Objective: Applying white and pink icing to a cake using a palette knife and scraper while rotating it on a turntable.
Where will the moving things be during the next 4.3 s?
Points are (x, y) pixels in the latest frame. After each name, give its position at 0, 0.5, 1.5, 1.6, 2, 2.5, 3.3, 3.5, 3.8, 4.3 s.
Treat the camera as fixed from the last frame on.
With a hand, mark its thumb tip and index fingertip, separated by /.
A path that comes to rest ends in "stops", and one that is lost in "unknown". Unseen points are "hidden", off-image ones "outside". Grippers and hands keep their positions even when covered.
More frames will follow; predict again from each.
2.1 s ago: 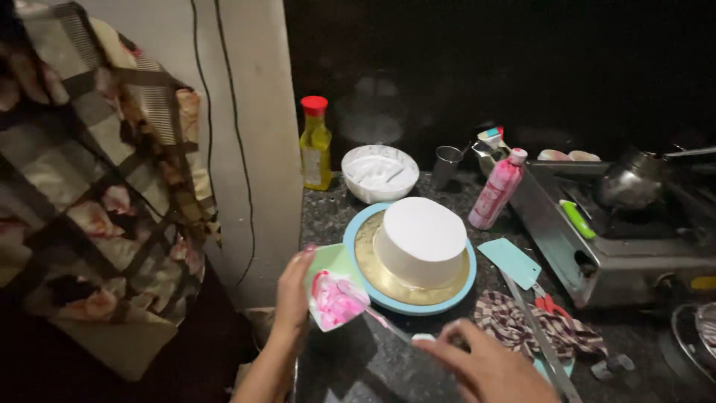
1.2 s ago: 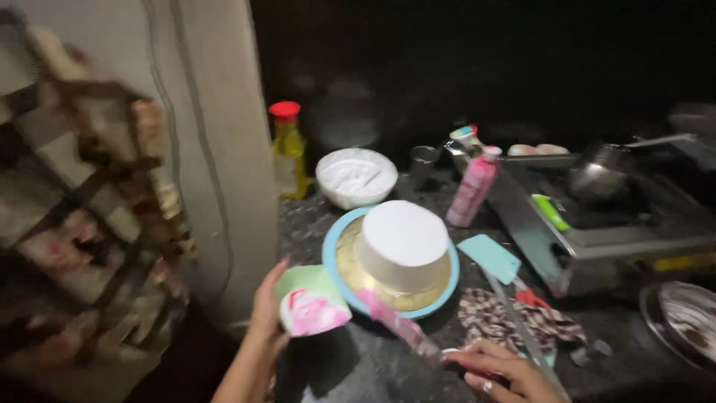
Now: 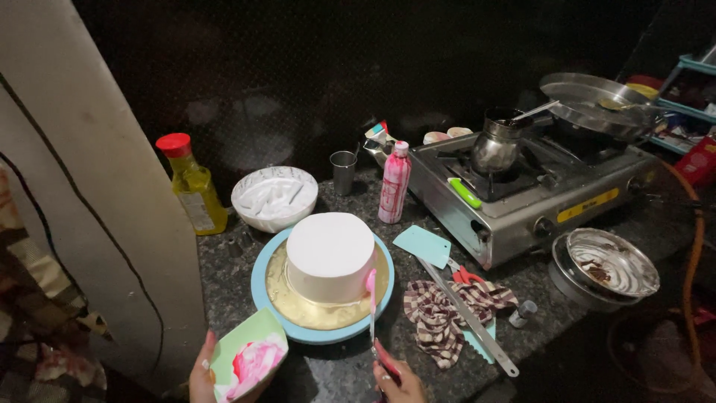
small green bowl of pink icing: (248, 356) (250, 351) (261, 362) (262, 363) (265, 367) (253, 368) (252, 361) (258, 367) (260, 369) (250, 361)
black-handled palette knife: (373, 339) (375, 326) (376, 328) (372, 333) (366, 325) (356, 318) (367, 328) (358, 328) (360, 331) (362, 335)
right hand: (377, 372)/(378, 347) (378, 362)/(380, 337) (375, 356)/(374, 330) (375, 356)/(374, 330) (370, 358)/(369, 331) (361, 348)/(361, 326) (375, 365)/(374, 338) (363, 363)/(363, 337) unknown

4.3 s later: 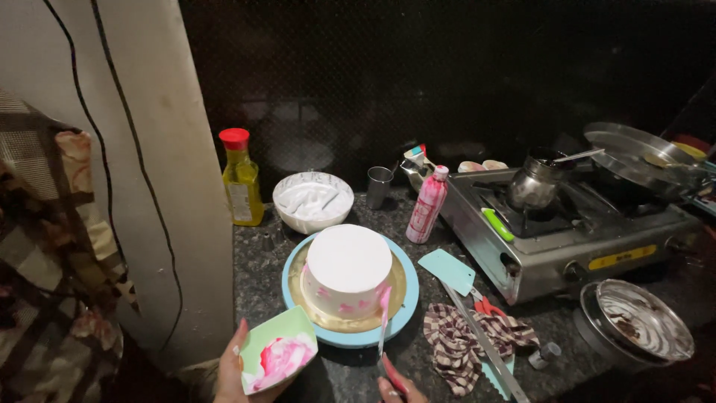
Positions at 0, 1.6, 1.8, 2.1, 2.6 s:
small green bowl of pink icing: (277, 350) (278, 316) (284, 310) (277, 314) (263, 352)
black-handled palette knife: (381, 347) (365, 351) (376, 334) (414, 333) (352, 373)
left hand: (243, 322)/(287, 327) (233, 277)/(270, 281) (241, 265)/(285, 271) (230, 276)/(270, 277) (214, 324)/(255, 319)
right hand: (381, 388)/(381, 359) (428, 396)/(390, 374) (439, 366)/(399, 345) (482, 361)/(445, 343) (403, 400)/(378, 385)

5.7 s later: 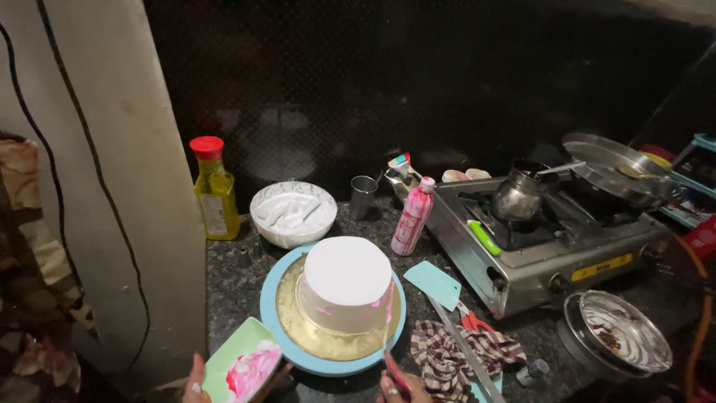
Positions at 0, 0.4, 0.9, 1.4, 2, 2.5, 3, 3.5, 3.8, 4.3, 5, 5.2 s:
small green bowl of pink icing: hidden (271, 374) (259, 344) (254, 332) (283, 284) (231, 296) (237, 299) (237, 301) (235, 290) (231, 263) (208, 236) (226, 253)
black-handled palette knife: (386, 345) (389, 348) (373, 337) (386, 326) (379, 319) (438, 325) (386, 334) (382, 335) (407, 308) (366, 302) (390, 190) (352, 192)
right hand: (385, 383)/(388, 356) (389, 388)/(389, 361) (365, 376)/(372, 349) (399, 376)/(396, 345) (439, 362)/(405, 326) (455, 383)/(445, 359) (389, 366)/(389, 346) (388, 379)/(384, 357) (415, 353)/(408, 335) (384, 302)/(386, 288) (405, 201)/(396, 201) (360, 192)/(353, 196)

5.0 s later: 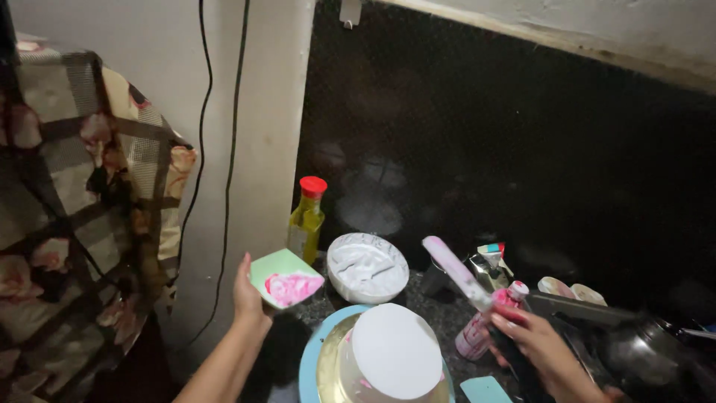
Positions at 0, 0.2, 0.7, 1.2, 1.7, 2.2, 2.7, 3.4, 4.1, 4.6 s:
small green bowl of pink icing: (284, 279) (293, 296) (304, 323) stops
black-handled palette knife: (479, 296) (434, 279) (388, 261) (393, 257) (396, 267) stops
light teal plastic scraper: (486, 392) (486, 392) (486, 392) (486, 392) (486, 392) outside outside (513, 377) (482, 384) outside
blue turntable with white iced cake: (378, 369) (378, 369) (378, 369) (378, 369) (378, 369) (378, 369) (387, 387) stops
left hand: (246, 256)/(274, 256) (262, 275)/(280, 279) (274, 301)/(276, 308) (284, 308)/(279, 312) (287, 316)/(267, 315) (326, 379)/(318, 383) (331, 398)/outside (324, 383)/(318, 376) outside outside
right hand: (495, 318)/(483, 312) (444, 286)/(435, 285) (393, 276)/(394, 267) (398, 272)/(399, 260) outside outside/(531, 396) outside outside outside outside

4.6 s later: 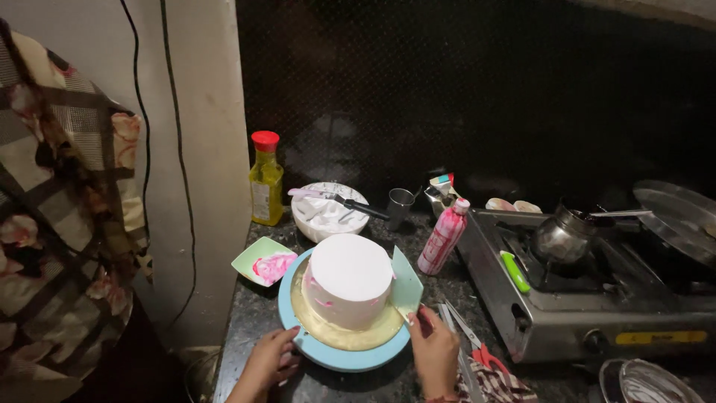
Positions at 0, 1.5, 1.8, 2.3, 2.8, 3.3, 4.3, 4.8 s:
light teal plastic scraper: (405, 284) (408, 298) (407, 299) (401, 290) (394, 290) (391, 294) (400, 294) (397, 290)
left hand: (299, 332)/(296, 343) (319, 342)/(319, 346) (337, 354)/(340, 359) (323, 352)/(323, 352) (319, 350)/(318, 354) (330, 353)/(326, 351) (341, 360)/(341, 364) (323, 357)/(325, 365)
right hand: (410, 316)/(419, 308) (405, 333)/(416, 323) (405, 332)/(417, 324) (397, 324)/(408, 313) (392, 325)/(403, 313) (391, 329)/(403, 317) (396, 328)/(411, 320) (392, 326)/(405, 315)

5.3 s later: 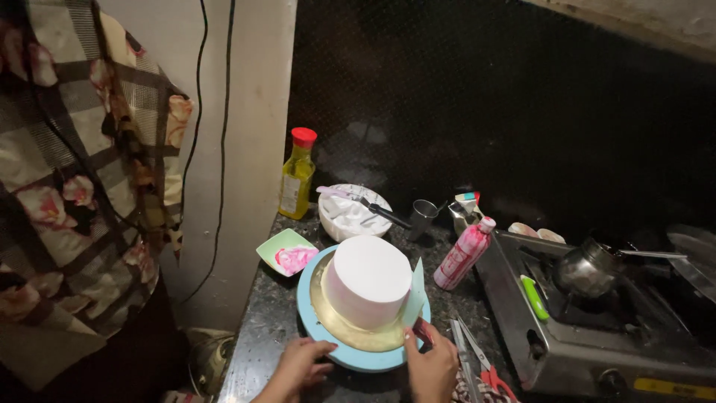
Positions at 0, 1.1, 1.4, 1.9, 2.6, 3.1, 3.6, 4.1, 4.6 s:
light teal plastic scraper: (414, 296) (417, 300) (419, 299) (420, 301) (417, 298) (417, 297) (436, 309) (460, 346) (378, 379)
left hand: (335, 348)/(333, 349) (356, 353)/(357, 355) (358, 354)/(359, 355) (355, 364)/(355, 363) (353, 356)/(339, 349) (355, 360)/(352, 361) (357, 362)/(353, 361) (360, 377)/(357, 383) (370, 361)/(378, 363)
right hand: (406, 330)/(419, 321) (410, 335)/(424, 326) (411, 335)/(427, 329) (412, 334)/(428, 328) (411, 332)/(423, 323) (409, 334)/(422, 325) (445, 346)/(456, 341) (489, 361)/(495, 352) (395, 356)/(387, 347)

